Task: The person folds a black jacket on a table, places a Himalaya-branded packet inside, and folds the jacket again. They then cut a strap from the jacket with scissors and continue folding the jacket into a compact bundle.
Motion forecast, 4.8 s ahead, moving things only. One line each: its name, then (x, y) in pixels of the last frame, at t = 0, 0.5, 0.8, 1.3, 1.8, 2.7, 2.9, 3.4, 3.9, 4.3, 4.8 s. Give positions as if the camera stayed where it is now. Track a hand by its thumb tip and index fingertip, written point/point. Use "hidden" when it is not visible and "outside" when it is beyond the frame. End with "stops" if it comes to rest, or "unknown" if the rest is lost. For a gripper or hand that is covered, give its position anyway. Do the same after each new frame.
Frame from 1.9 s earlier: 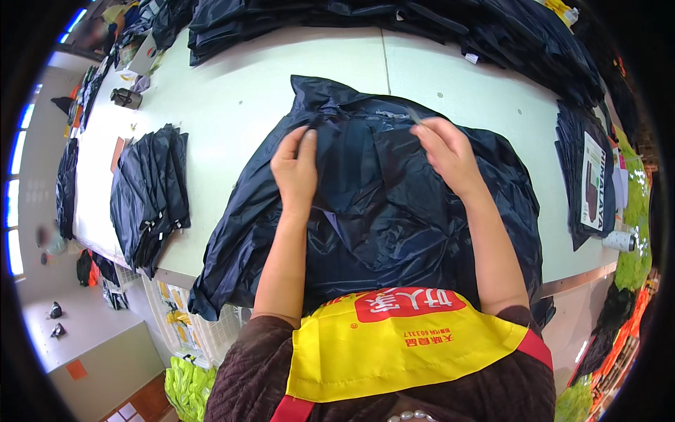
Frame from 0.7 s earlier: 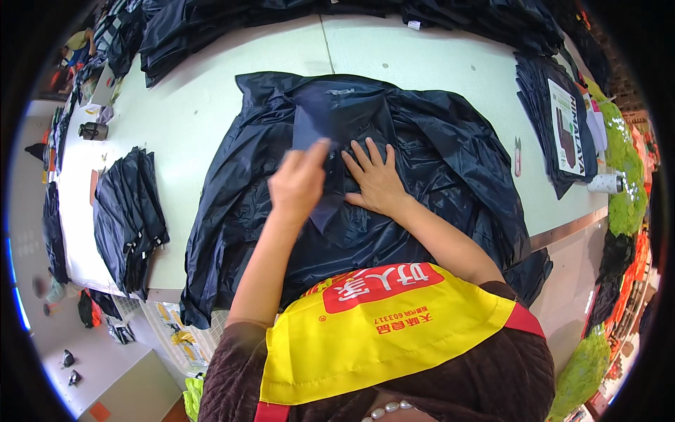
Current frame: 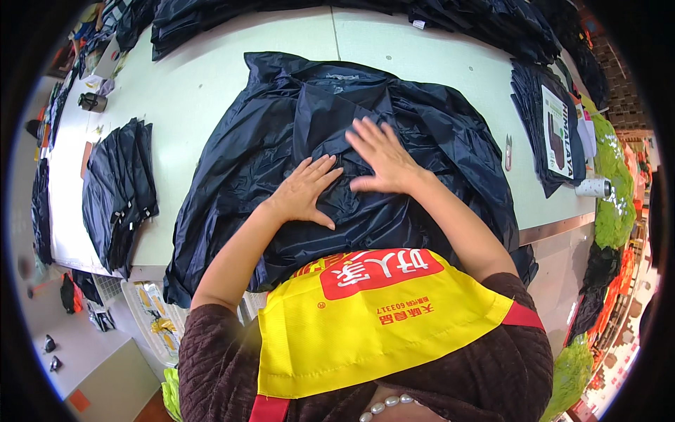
dark navy rain jacket: (350, 174) (347, 172) (333, 167) (323, 153) (323, 153) (318, 159) (319, 159) (324, 155) (336, 157) (346, 160) (343, 153)
left hand: (335, 226)/(342, 168) (335, 159)/(328, 154) (344, 154)/(342, 148) (501, 311)/(514, 285) (465, 289)/(480, 276) (346, 162)/(344, 148) (345, 163)/(341, 154) (347, 153)/(344, 142) (342, 144)/(341, 131) (346, 124)/(343, 113) (343, 110)/(343, 95)
right hand: (356, 187)/(352, 139) (371, 163)/(379, 156) (355, 185)/(347, 156) (353, 180)/(347, 151) (352, 183)/(347, 154) (359, 161)/(360, 156) (360, 160)/(359, 151) (362, 150)/(360, 143) (360, 136)/(360, 130) (363, 122)/(363, 119) (354, 104)/(353, 100)

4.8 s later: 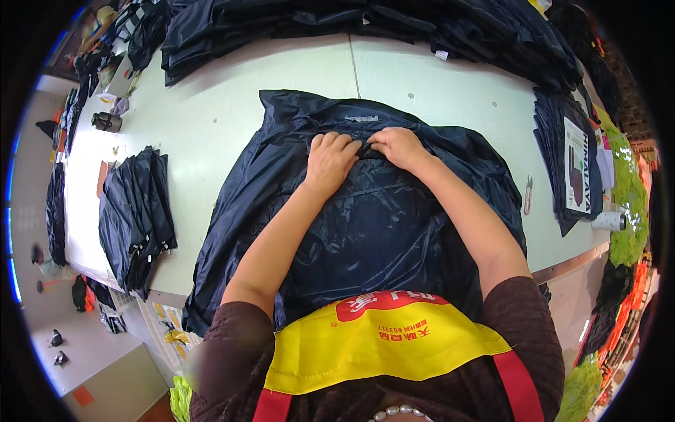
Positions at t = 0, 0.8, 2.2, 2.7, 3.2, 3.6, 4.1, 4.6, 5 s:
dark navy rain jacket: (361, 200) (351, 194) (374, 196) (380, 197) (377, 196) (370, 198) (361, 198) (363, 199) (356, 196)
left hand: (361, 156)/(361, 140) (325, 105)/(319, 103) (418, 133)/(418, 122) (418, 119)/(413, 115) (419, 116)/(413, 109) (440, 122)/(433, 117) (437, 119)/(432, 118) (409, 105)/(403, 103) (268, 118)/(257, 118)
right hand: (373, 147)/(372, 142) (354, 127)/(340, 119) (419, 117)/(425, 114) (429, 108)/(435, 103) (445, 126)/(446, 120) (446, 123)/(447, 120) (449, 125)/(450, 121) (452, 121)/(454, 120) (479, 122)/(482, 113)

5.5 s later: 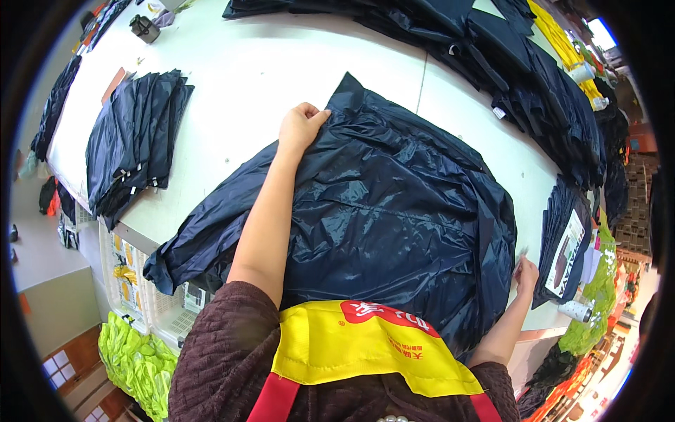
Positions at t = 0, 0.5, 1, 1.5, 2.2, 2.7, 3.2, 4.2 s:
dark navy rain jacket: (369, 211) (353, 209) (352, 216) (391, 221) (416, 241) (414, 251) (390, 256) (405, 197)
small thread snips: (521, 264) (398, 117) (337, 101) (532, 190) (481, 283) (446, 296) (478, 315) (600, 251)
left hand: (329, 112)/(317, 120) (334, 118)/(327, 115) (334, 122)/(333, 118) (322, 115)/(309, 106) (494, 185)/(483, 160) (478, 158)/(476, 150) (398, 185)/(394, 165) (290, 125)/(267, 90)
right hand: (526, 258)/(523, 263) (415, 130)/(419, 125) (348, 104)/(363, 104) (528, 194)/(521, 198) (482, 279)/(490, 281) (449, 300)/(458, 298) (468, 310)/(482, 306) (590, 226)/(602, 221)

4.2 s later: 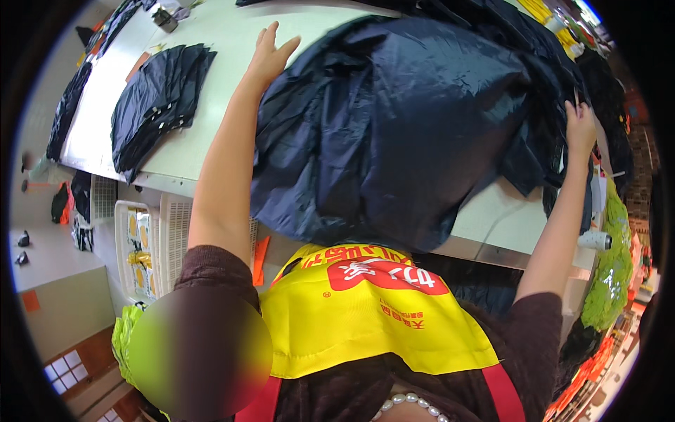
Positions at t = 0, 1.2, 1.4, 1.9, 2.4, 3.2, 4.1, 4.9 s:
dark navy rain jacket: (401, 127) (358, 124) (361, 122) (363, 129) stops
small thread snips: (577, 103) (364, 157) (373, 164) (395, 162) (373, 195) (385, 191) (393, 188) (401, 175)
left hand: (295, 45)/(276, 32) (328, 173)/(322, 147) (335, 170)/(333, 170) (342, 167)/(352, 177) (347, 169)/(360, 185) (338, 165)/(354, 177) (346, 166)/(361, 181) (345, 165)/(366, 182)
right hand: (567, 103)/(580, 102) (342, 186)/(345, 169) (357, 190)/(357, 178) (373, 174)/(374, 166) (375, 188)/(372, 181) (382, 206)/(393, 185) (389, 201)/(400, 184) (378, 189)/(385, 168)

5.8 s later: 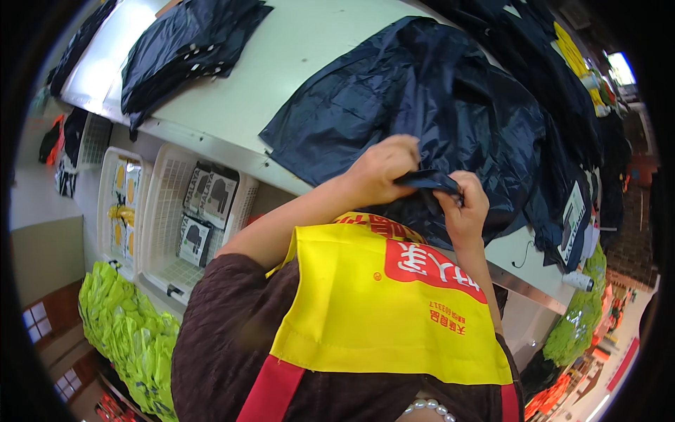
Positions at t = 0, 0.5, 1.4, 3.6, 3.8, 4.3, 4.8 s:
dark navy rain jacket: (427, 121) (401, 122) (368, 125) (472, 138) (472, 132) (402, 105) (436, 123)
small thread snips: (460, 197) (501, 153) (325, 144) (540, 246) (534, 239) (521, 235) (532, 238)
left hand: (415, 183)/(408, 169) (440, 172)/(435, 161) (272, 162)/(268, 162) (412, 198)/(419, 194) (310, 119)/(314, 114) (433, 163)/(440, 156) (500, 212)/(492, 205)
right hand: (425, 196)/(449, 190) (479, 151)/(484, 155) (310, 158)/(314, 160) (534, 243)/(534, 241) (528, 238)/(532, 232) (515, 227)/(514, 228) (518, 232)/(515, 232)

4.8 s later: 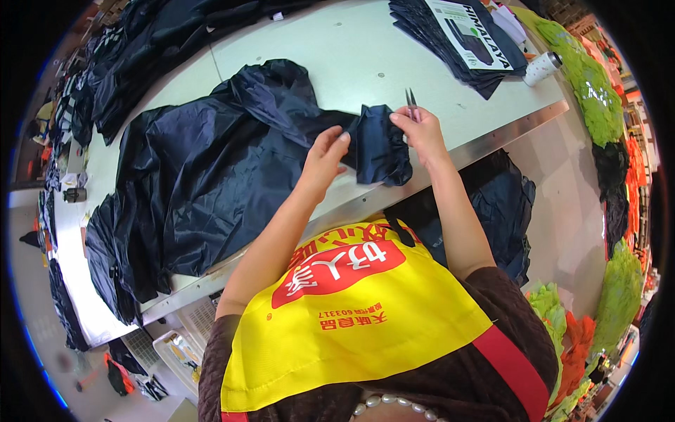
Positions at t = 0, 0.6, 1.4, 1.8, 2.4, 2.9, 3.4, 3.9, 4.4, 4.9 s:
dark navy rain jacket: (216, 164) (205, 188) (195, 204) (198, 199) (199, 203) (200, 202) (201, 201) (202, 200) (204, 198) (202, 194)
small thread snips: (412, 105) (347, 163) (316, 194) (298, 214) (318, 194) (309, 198) (322, 194) (312, 203) (314, 180) (334, 161)
left hand: (341, 136)/(342, 132) (256, 201)/(274, 183) (269, 212)/(283, 218) (277, 207)/(293, 209) (273, 203)/(292, 206) (277, 202)/(298, 205) (281, 197)/(302, 202) (284, 194)/(308, 199) (287, 196)/(308, 199) (276, 214)/(295, 210)
right hand: (388, 120)/(390, 121) (334, 176)/(337, 172) (298, 210)/(290, 193) (308, 218)/(309, 212) (326, 207)/(323, 185) (319, 207)/(315, 188) (332, 203)/(329, 184) (324, 210)/(322, 193) (306, 196)/(303, 186) (317, 187)/(314, 180)

